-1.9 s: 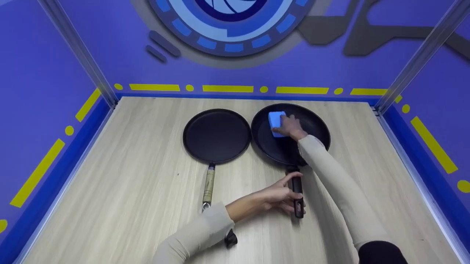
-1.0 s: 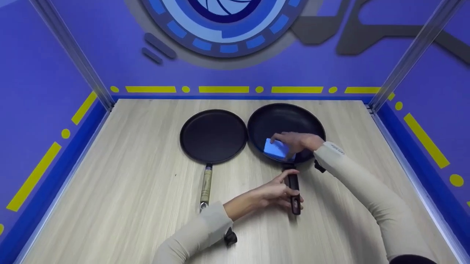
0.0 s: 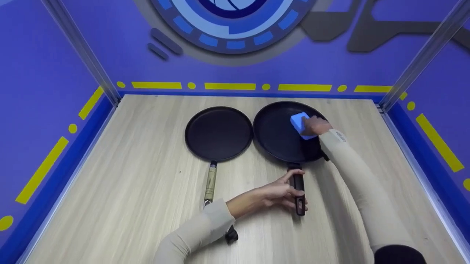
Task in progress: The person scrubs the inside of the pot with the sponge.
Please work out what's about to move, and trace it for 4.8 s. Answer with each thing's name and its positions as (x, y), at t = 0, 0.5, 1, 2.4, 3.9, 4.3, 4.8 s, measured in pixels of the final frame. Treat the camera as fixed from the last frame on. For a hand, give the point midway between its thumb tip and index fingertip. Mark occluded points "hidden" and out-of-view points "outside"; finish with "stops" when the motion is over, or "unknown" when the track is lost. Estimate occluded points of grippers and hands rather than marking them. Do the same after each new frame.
blue sponge: (303, 125) (278, 123) (273, 132) (274, 136) (277, 134) (306, 127) (291, 138)
right hand: (304, 129) (279, 126) (274, 135) (278, 138) (280, 137) (308, 134) (295, 141)

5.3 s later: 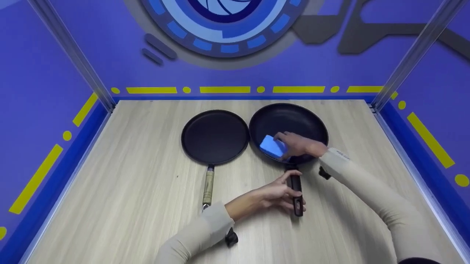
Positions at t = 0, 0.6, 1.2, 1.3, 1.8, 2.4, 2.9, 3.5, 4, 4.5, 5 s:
blue sponge: (275, 148) (301, 131) (292, 139) (286, 143) (268, 144) (304, 130) (276, 125) (271, 146) (279, 150) (289, 149) (300, 144)
right hand: (280, 152) (306, 135) (294, 141) (288, 145) (271, 149) (304, 135) (278, 133) (273, 150) (282, 155) (293, 152) (305, 146)

